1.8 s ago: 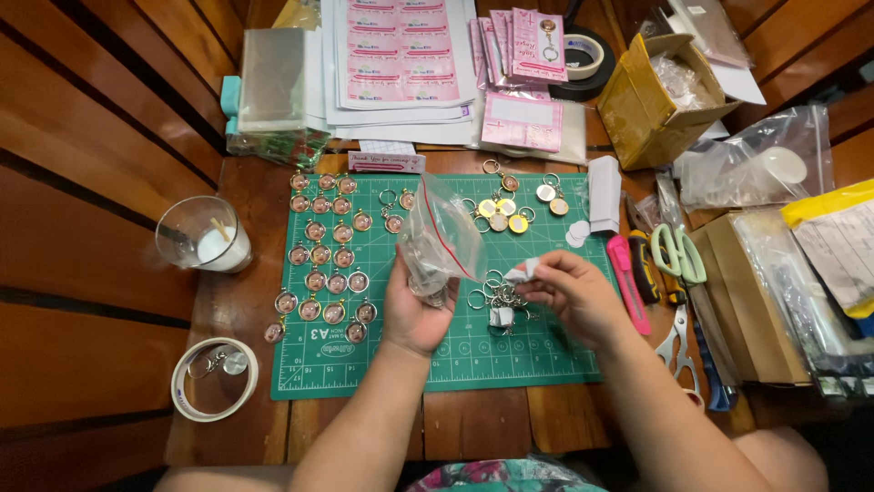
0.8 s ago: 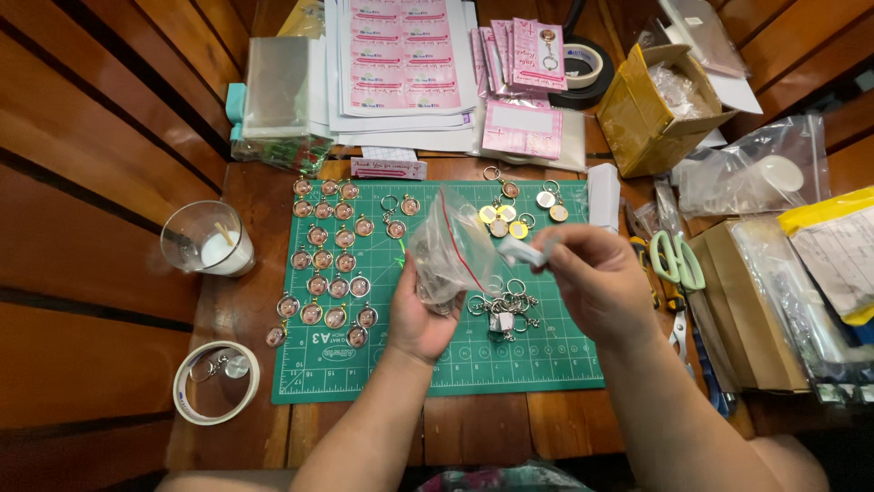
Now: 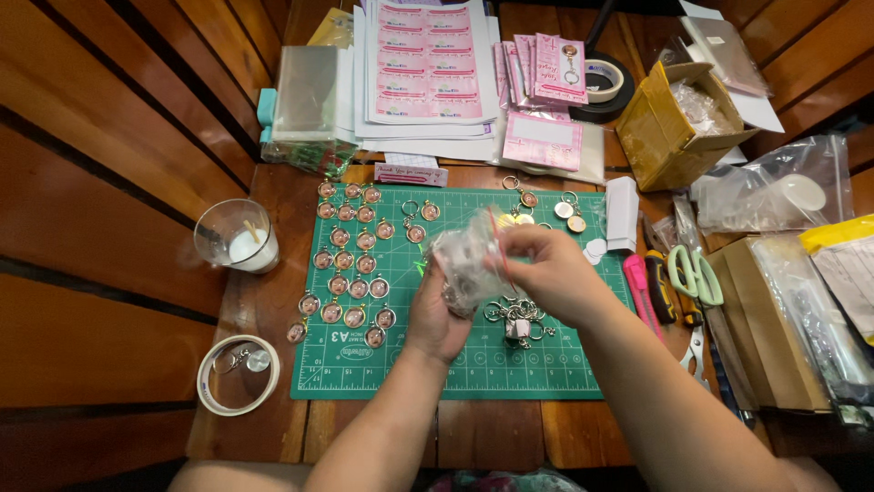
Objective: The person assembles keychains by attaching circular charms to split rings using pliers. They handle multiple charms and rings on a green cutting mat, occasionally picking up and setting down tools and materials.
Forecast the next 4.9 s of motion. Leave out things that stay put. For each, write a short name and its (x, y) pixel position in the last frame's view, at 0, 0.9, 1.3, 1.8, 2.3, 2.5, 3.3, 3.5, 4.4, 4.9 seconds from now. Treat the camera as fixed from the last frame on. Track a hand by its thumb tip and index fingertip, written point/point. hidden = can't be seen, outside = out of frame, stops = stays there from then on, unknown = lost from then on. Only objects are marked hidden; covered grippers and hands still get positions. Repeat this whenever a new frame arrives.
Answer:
clear zip bag with red seal: (470, 262) (392, 170) (252, 165) stops
folded paper wrapper with pink and orange print: (518, 329) (518, 329) (518, 329) (518, 329) (518, 329) (518, 329) (518, 311) (516, 318) (526, 313) (522, 307)
left hand: (434, 256)/(459, 241) (448, 268)/(484, 277) (472, 291)/(468, 284) (457, 266)/(469, 282) (478, 283)/(492, 281) (531, 317)/(520, 296) (528, 311)/(518, 304) (529, 318)/(519, 310) (516, 307)/(516, 304) (509, 300)/(507, 296)
right hand: (483, 261)/(489, 260) (362, 143)/(367, 125) (231, 134)/(221, 125) (349, 153)/(350, 122) (574, 311)/(556, 292) (560, 312)/(551, 302) (526, 330)/(529, 307) (525, 336)/(530, 311) (545, 314)/(542, 304) (546, 313)/(541, 294)

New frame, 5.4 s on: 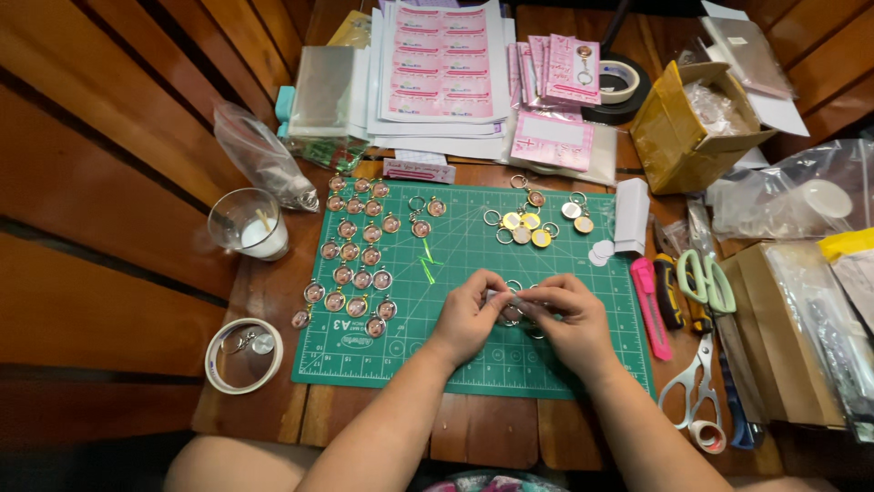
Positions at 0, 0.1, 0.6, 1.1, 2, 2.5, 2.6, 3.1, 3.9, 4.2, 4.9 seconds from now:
folded paper wrapper with pink and orange print: (505, 298) (503, 299) (514, 295) (510, 284) (511, 286) (508, 291) (508, 291) (513, 292) (594, 305) (612, 317) (612, 316)
left hand: (510, 294)/(510, 293) (509, 292)/(505, 291) (518, 305)/(509, 276) (511, 291)/(500, 272) (509, 285)/(496, 269) (510, 288)/(495, 271) (499, 280)/(490, 268) (502, 287)/(495, 269) (561, 290)/(563, 273) (568, 290)/(574, 282) (542, 310)/(539, 308)
right hand: (521, 306)/(522, 292) (520, 304)/(520, 292) (519, 301)/(512, 297) (515, 287)/(518, 282) (521, 286)/(524, 275) (523, 290)/(525, 276) (525, 292)/(525, 279) (536, 291)/(535, 277) (626, 315)/(627, 297) (638, 325)/(637, 311) (629, 326)/(634, 315)

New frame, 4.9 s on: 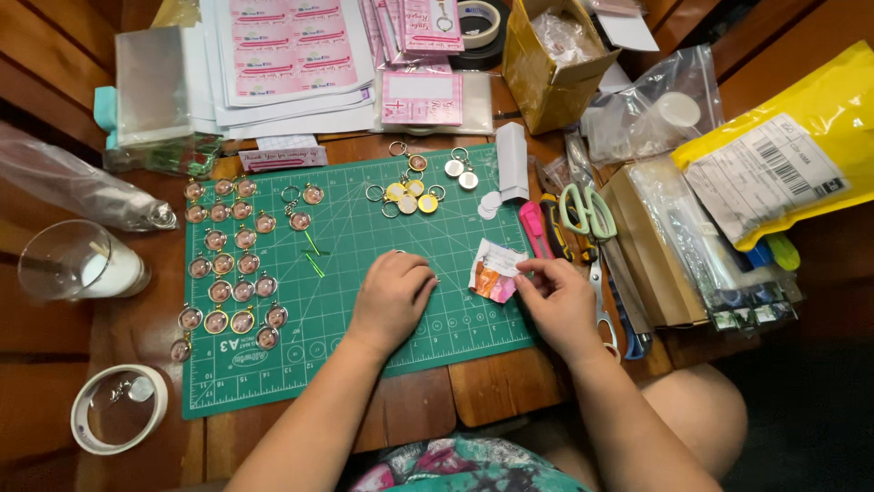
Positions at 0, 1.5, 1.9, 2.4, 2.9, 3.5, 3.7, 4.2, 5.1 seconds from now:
folded paper wrapper with pink and orange print: (497, 272) (481, 269) (481, 269) (481, 269) (481, 269) (481, 269) (484, 277) (479, 273) (472, 274)
yellow and black pliers: (561, 223) (610, 239) (624, 270) (468, 325) (344, 348) (374, 345) stops
round photo charm: (268, 336) (268, 336) (268, 336) (268, 336) (268, 341) (331, 291) (417, 253) hidden hidden
left hand: (435, 280)/(431, 279) (409, 269)/(408, 268) (350, 274)/(349, 272) (255, 336)/(232, 334) (275, 343)/(259, 334) (344, 302)/(326, 297) (417, 268)/(426, 250) (473, 270)/(459, 254) (453, 264)/(457, 255)
right hand: (517, 277)/(519, 266) (653, 237)/(640, 246) (689, 267)/(672, 231) (509, 345)/(506, 326) (400, 366)/(407, 343) (504, 270)/(502, 260) (503, 272)/(495, 258) (482, 265)/(481, 255) (477, 263)/(475, 254)

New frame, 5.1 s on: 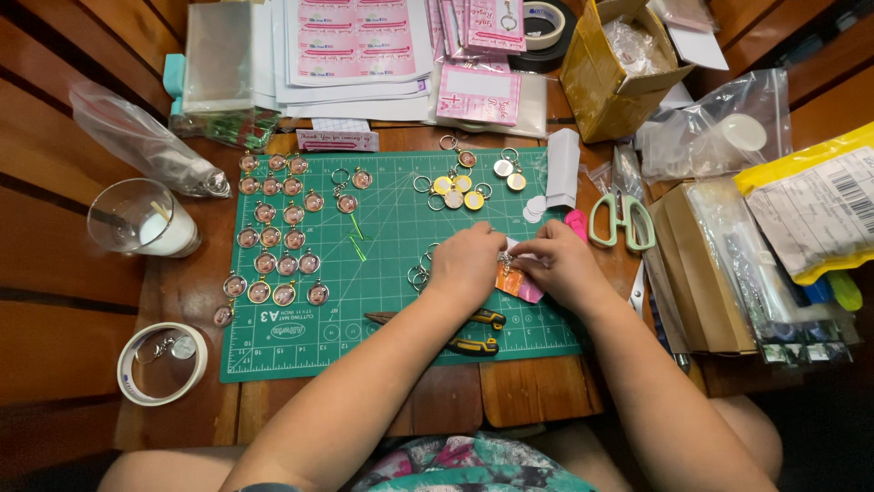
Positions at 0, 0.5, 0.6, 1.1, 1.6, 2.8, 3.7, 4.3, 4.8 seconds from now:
folded paper wrapper with pink and orange print: (518, 273) (520, 271) (520, 269) (494, 272) stops
left hand: (493, 262)/(498, 254) (503, 261)/(494, 257) (504, 262)/(495, 258) (432, 235)/(443, 214) (387, 260)/(405, 249) (463, 260)/(462, 269) (448, 217)/(449, 214) (452, 215)/(451, 207) (458, 213)/(455, 205)
right hand: (516, 264)/(515, 255) (523, 259)/(523, 253) (524, 256)/(524, 249) (549, 236)/(550, 228) (530, 276)/(531, 271) (541, 281)/(543, 275) (485, 239)/(481, 234) (463, 218)/(462, 218) (467, 213)/(464, 217)

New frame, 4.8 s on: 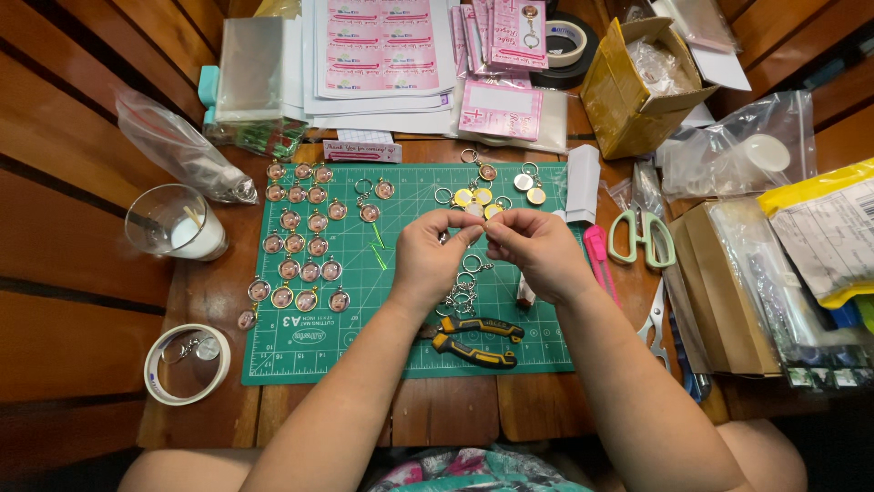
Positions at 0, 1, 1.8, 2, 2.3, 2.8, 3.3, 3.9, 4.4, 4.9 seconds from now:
left hand: (482, 226)/(480, 218) (482, 226)/(481, 223) (436, 242)/(460, 220) (459, 226)/(458, 211) (457, 218)/(462, 209) (457, 213)/(461, 208) (462, 216)/(468, 211) (481, 237)/(476, 218) (471, 244)/(474, 243) (471, 246)/(471, 220)
right hand: (490, 227)/(487, 230) (489, 226)/(484, 223) (473, 227)/(474, 220) (474, 222)/(475, 214) (478, 218)/(479, 209) (478, 214)/(480, 208) (478, 216)/(484, 207) (482, 227)/(494, 219) (477, 239)/(475, 231) (481, 243)/(480, 240)

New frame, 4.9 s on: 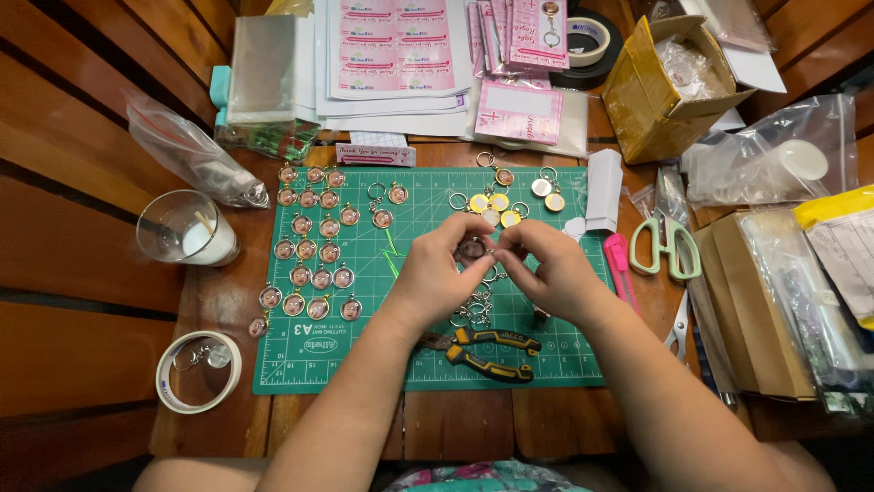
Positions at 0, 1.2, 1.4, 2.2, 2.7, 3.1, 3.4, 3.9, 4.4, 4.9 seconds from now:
yellow and black pliers: (475, 351) (475, 351) (475, 351) (475, 351) (475, 351) (475, 351) (475, 351) (471, 345) (550, 275) (539, 261)
round photo charm: (471, 250) (469, 244) (470, 246) (474, 257) (481, 259) (472, 250) (456, 239) (446, 231) (437, 224) (446, 226)
silver split ring with chain: (489, 273) (488, 272) (488, 273) (486, 282) (487, 278) (487, 275) (467, 276) (465, 268) stops
left hand: (489, 258)/(491, 231) (487, 252)/(486, 244) (486, 256)/(483, 248) (490, 267)/(489, 255) (502, 272)/(502, 258) (492, 260)/(494, 250) (473, 249)/(475, 241) (462, 239)/(463, 232) (454, 228)/(456, 220) (466, 234)/(467, 225)
right hand: (499, 254)/(498, 251) (494, 253)/(489, 243) (497, 261)/(492, 249) (495, 273)/(499, 264) (507, 279)/(508, 271) (505, 264)/(505, 253) (489, 368)/(496, 324) (477, 370)/(486, 358) (540, 294)/(551, 304) (532, 283)/(551, 283)

